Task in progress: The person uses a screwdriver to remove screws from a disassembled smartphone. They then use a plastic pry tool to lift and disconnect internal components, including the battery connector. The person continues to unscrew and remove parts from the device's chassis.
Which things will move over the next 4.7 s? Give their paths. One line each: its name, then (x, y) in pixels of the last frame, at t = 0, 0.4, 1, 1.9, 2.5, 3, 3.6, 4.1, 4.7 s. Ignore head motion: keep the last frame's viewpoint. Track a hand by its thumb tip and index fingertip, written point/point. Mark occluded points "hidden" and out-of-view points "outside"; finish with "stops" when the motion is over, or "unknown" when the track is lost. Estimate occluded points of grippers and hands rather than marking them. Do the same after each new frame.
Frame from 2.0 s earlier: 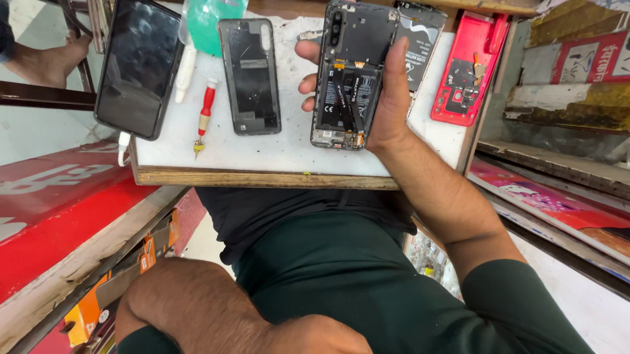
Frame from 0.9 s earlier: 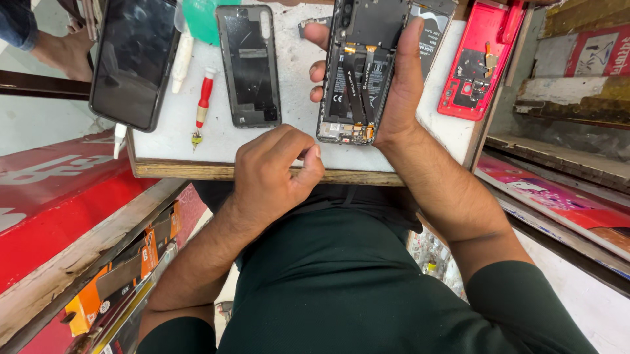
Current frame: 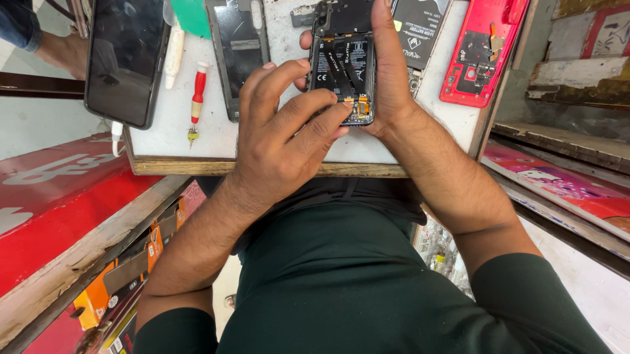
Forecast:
opened black smartphone with orange flex connectors: (345, 59) (343, 60) (345, 60) (346, 61) (351, 57) (356, 57) (358, 54) (352, 50) (259, 46)
left hand: (348, 130)/(344, 108) (341, 125)/(348, 109) (347, 127)/(349, 109) (340, 120)/(353, 111) (346, 123)/(353, 117) (301, 126)/(282, 87) (305, 135)/(278, 80) (337, 117)/(321, 83) (250, 105)/(248, 81)
right hand: outside/(320, 22) (387, 6)/(322, 27) (388, 0)/(324, 25) (392, 2)/(336, 2) outside/(332, 23) (427, 6)/(330, 5) (429, 11)/outside (420, 26)/(332, 3) outside

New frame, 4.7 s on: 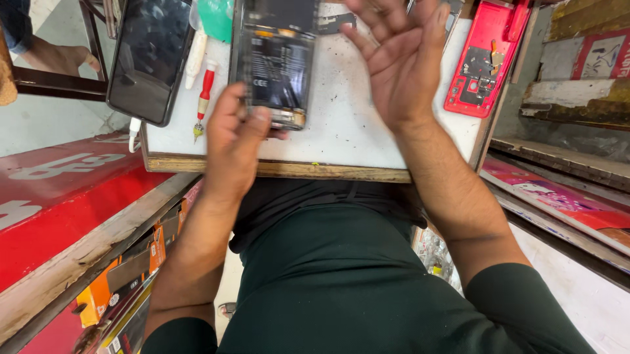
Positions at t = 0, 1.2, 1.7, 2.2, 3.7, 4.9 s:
opened black smartphone with orange flex connectors: (278, 54) (275, 92) (328, 93) stops
small black speaker cover plate: (336, 24) (336, 24) (336, 24) (336, 24) (290, 106) (309, 104)
left hand: (264, 109)/(263, 87) (263, 140)/(263, 124) (322, 137)/(313, 117) (307, 115)/(288, 98) (278, 112)/(277, 101) (284, 101)/(283, 99)
right hand: (448, 16)/outside (324, 88)/(330, 82) (339, 48)/(349, 44) (412, 74)/(416, 72) (329, 139)/(333, 91) (317, 109)/(319, 93)

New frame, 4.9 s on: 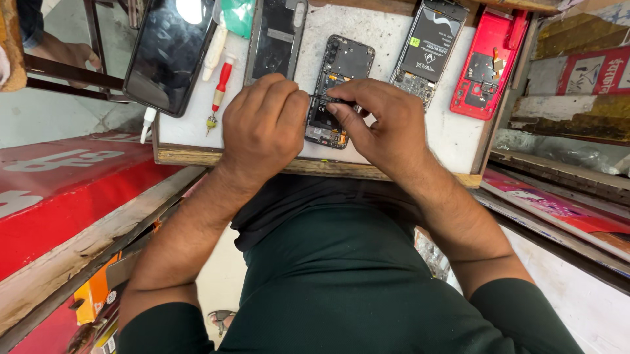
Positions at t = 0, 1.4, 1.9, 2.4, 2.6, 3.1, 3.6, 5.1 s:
small black speaker cover plate: (327, 99) (291, 141) (291, 140) (294, 138) (301, 139) (310, 134) (329, 139) (335, 139)
left hand: (299, 98)/(299, 96) (289, 153)/(285, 128) (276, 149)/(290, 127) (284, 151)/(283, 129) (292, 156)/(290, 134) (304, 153)/(300, 130) (320, 156)/(324, 134) (313, 151)/(328, 131)
right hand: (331, 106)/(333, 91) (355, 164)/(345, 148) (351, 163)/(345, 146) (354, 162)/(343, 145) (356, 164)/(343, 145) (358, 168)/(342, 147) (351, 176)/(344, 153) (347, 175)/(344, 148)

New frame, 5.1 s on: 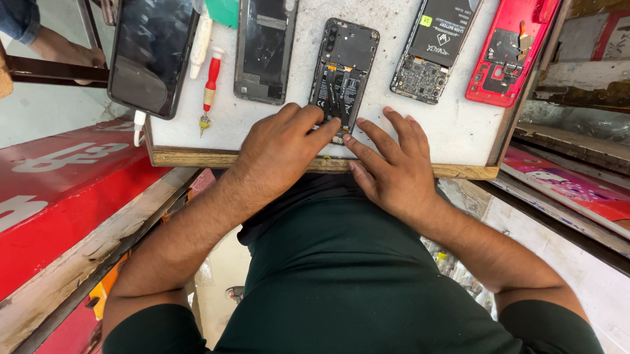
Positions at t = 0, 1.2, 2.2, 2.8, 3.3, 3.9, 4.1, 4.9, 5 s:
red-handled precision screwdriver: (211, 87) (211, 87) (212, 83) (237, 85) (252, 99) (266, 93) (266, 93) (269, 99) (284, 112)
left hand: (315, 143)/(331, 122) (313, 156)/(310, 127) (214, 100)/(199, 80) (252, 95)/(196, 56) (269, 109)/(205, 66) (284, 105)/(231, 59) (284, 106)/(231, 60) (287, 110)/(238, 71) (299, 117)/(274, 93)
right hand: (352, 166)/(347, 138) (351, 163)/(349, 138) (328, 162)/(327, 128) (325, 174)/(326, 130) (322, 170)/(320, 126) stops

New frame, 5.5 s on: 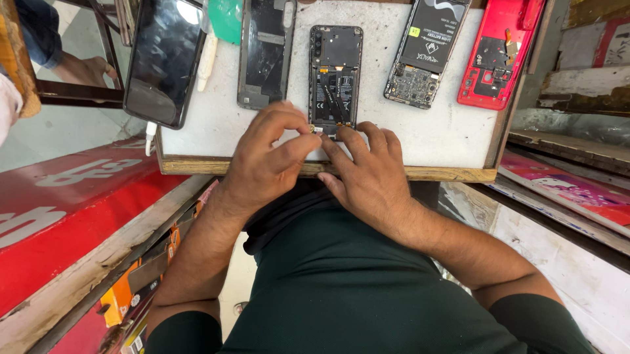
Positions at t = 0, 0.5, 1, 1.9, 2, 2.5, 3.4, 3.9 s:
red-handled precision screwdriver: (307, 129) hidden hidden hidden hidden hidden (237, 89) (293, 130)
left hand: (312, 147)/(323, 136) (311, 142)/(334, 124) (314, 146)/(338, 126) (317, 135)/(337, 111) (318, 140)/(338, 114) (319, 143)/(335, 120) (254, 88)/(209, 55) (306, 137)/(267, 93)
right hand: (323, 179)/(326, 140) (323, 178)/(326, 138) (322, 178)/(327, 142) (325, 178)/(328, 138) (325, 178)/(330, 140) (325, 178)/(330, 140) (352, 160)/(343, 148) (342, 154)/(344, 135)

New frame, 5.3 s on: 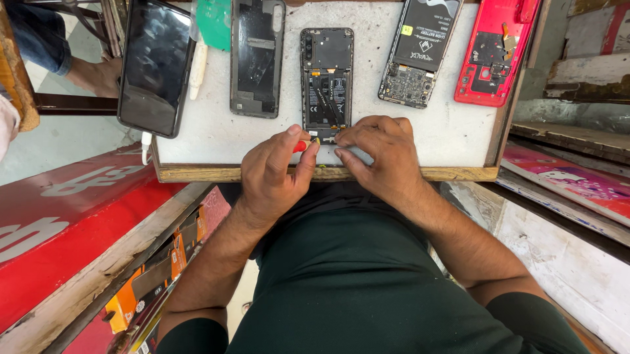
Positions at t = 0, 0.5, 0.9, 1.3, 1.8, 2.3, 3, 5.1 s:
red-handled precision screwdriver: (303, 146) (316, 151) (315, 146) (319, 145) (323, 143) (233, 109) (247, 112) (338, 144)
left hand: (316, 145)/(293, 127) (322, 157)/(326, 151) (319, 160)/(342, 143) (317, 159)/(344, 139) (328, 160)/(347, 139) (247, 105)/(206, 80) (262, 114)/(215, 84) (336, 164)/(364, 148)
right hand: (338, 153)/(341, 143) (340, 152)/(341, 144) (344, 153)/(341, 142) (345, 151)/(342, 139) (347, 151)/(342, 138) (344, 151)/(345, 148) (354, 142)/(356, 139) unknown

